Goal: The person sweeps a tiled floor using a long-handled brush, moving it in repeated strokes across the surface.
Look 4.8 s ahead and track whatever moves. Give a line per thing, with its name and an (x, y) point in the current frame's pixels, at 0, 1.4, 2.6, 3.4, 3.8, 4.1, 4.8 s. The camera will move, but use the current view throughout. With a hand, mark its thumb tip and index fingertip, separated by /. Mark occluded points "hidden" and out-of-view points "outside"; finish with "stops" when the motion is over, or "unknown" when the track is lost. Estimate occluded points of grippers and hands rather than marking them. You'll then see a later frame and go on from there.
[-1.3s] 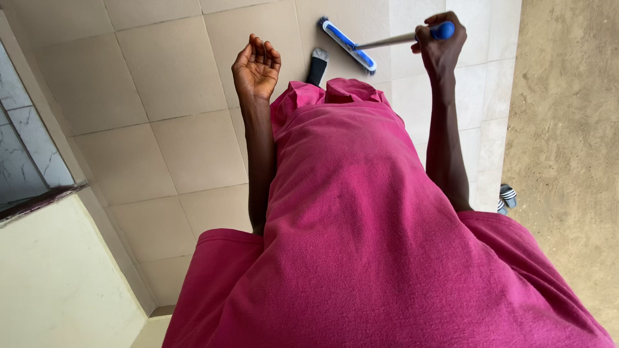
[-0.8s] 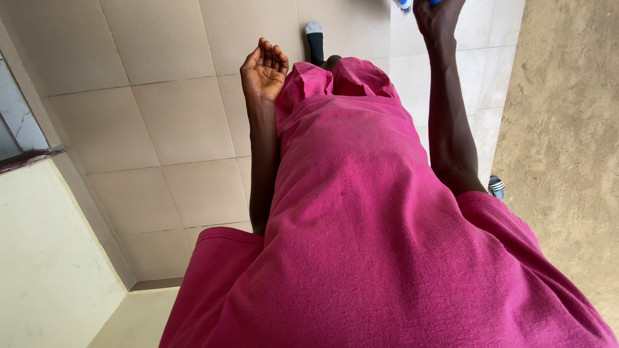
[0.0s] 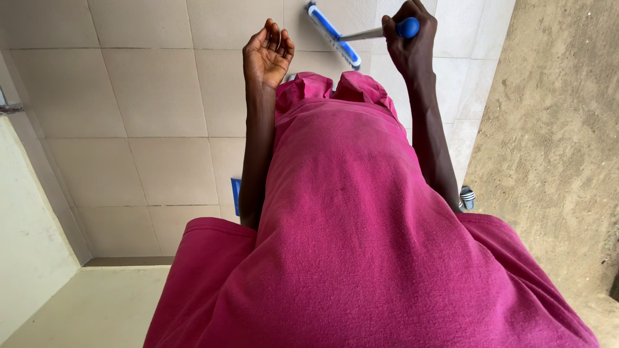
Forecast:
blue and white long-handled brush: (358, 36) (312, 21) (245, 4) (174, 30) outside (114, 14) outside
left hand: (263, 30)/(270, 22) (215, 107)/(218, 98) (152, 95)/(155, 87) (119, 96)/(119, 87) (97, 96)/(98, 87) (50, 70)/(50, 61) (5, 60)/(5, 50)
right hand: (385, 20)/(395, 29) (297, 24)/(306, 26) (228, 1)/(231, 2) outside outside (138, 10)/(137, 4) outside

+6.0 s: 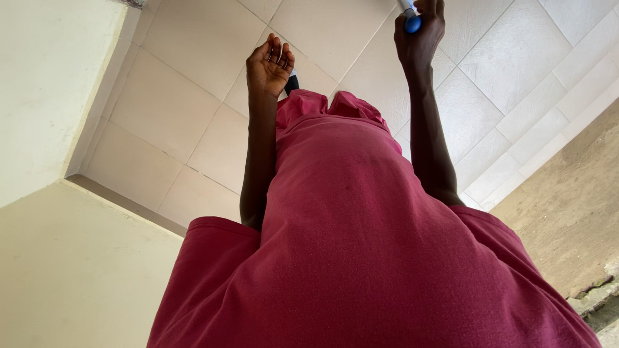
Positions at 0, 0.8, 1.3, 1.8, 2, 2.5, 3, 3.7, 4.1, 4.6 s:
blue and white long-handled brush: (409, 12) (325, 38) outside (247, 13) outside outside outside outside outside outside
left hand: (267, 43)/(274, 35) (238, 15)/(246, 7) (215, 27)/(220, 18) (190, 16)/(194, 6) (178, 25)/(182, 15) (171, 28)/(176, 18) outside outside outside outside
right hand: (410, 18)/(414, 11) (360, 27)/(364, 25) outside outside outside outside outside outside outside outside

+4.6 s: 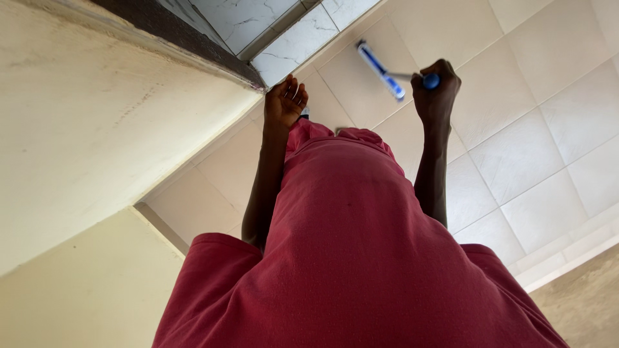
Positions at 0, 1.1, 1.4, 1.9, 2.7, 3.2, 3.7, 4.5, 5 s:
blue and white long-handled brush: (398, 75) (335, 87) (341, 91) (305, 149) (320, 174) (322, 196) (336, 196) (325, 225) (333, 244)
left hand: (285, 82)/(290, 77) (271, 70)/(280, 67) (267, 75)/(275, 72) (256, 110)/(264, 107) (251, 139)/(258, 137) (255, 137)/(263, 135) (273, 139)/(281, 139) (287, 155)/(294, 157) (296, 175)/(302, 175)
right hand: (416, 75)/(427, 75) (373, 70)/(375, 76) (365, 96)/(370, 99) (328, 161)/(334, 161) (323, 201)/(328, 201) (354, 208)/(355, 208) (320, 212)/(328, 214) (332, 244)/(337, 243) (322, 272)/(330, 274)

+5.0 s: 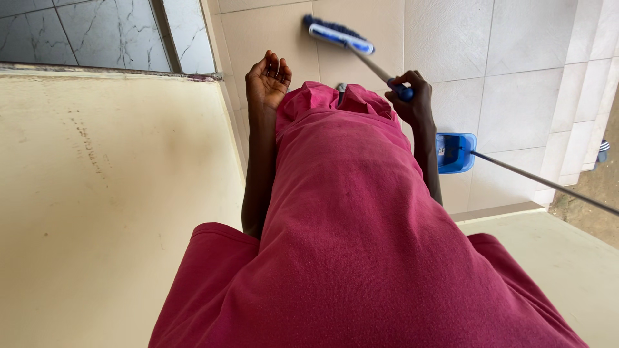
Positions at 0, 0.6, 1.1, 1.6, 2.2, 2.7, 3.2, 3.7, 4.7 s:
blue and white long-handled brush: (364, 60) (393, 43) (436, 10) (454, 44) outside (508, 41) outside (573, 29) outside
left hand: (265, 58)/(270, 52) (308, 61)/(314, 54) (329, 57)/(335, 51) (356, 36)/(363, 32) (398, 10)/(405, 5) (422, 1)/outside (433, 4)/(441, 0) outside (535, 8)/(543, 3)
right hand: (388, 93)/(395, 82) outside/(446, 6) (447, 19)/(447, 19) (507, 41)/(500, 41) (495, 4)/outside (559, 43)/(552, 44) outside outside/(615, 41) outside

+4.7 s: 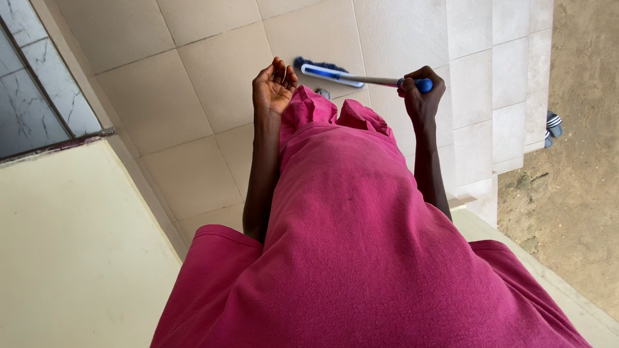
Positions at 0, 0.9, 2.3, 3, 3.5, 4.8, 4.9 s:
blue and white long-handled brush: (364, 79) outside outside outside (570, 67) (531, 103) (537, 93)
left hand: (271, 64)/(277, 58) (321, 9)/(328, 5) outside outside (462, 55)/(467, 48) (434, 133)/(436, 126) (431, 135)/(434, 127)
right hand: (411, 77)/(407, 77) (438, 20)/(441, 20) outside outside (611, 60)/(613, 59) (576, 74)/(573, 78) (582, 61)/(578, 64)

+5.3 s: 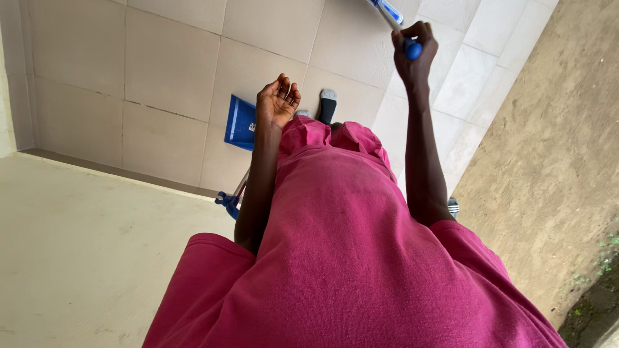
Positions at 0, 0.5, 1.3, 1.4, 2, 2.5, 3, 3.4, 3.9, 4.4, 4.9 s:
blue and white long-handled brush: (389, 18) (350, 75) outside (287, 15) outside (204, 22) outside outside outside outside outside
left hand: (276, 78)/(282, 74) (276, 60)/(282, 55) (203, 21)/(210, 14) (196, 20)/(202, 13) (149, 28)/(153, 20) (139, 39)/(142, 29) (119, 55)/(120, 45) (77, 54)/(77, 45) (17, 42)/(20, 33) (5, 58)/(6, 48) (4, 59)/(6, 49)
right hand: (396, 31)/(405, 38) (378, 71)/(379, 70) outside (315, 11)/(317, 11) outside (225, 2)/(231, 2) outside outside outside outside outside

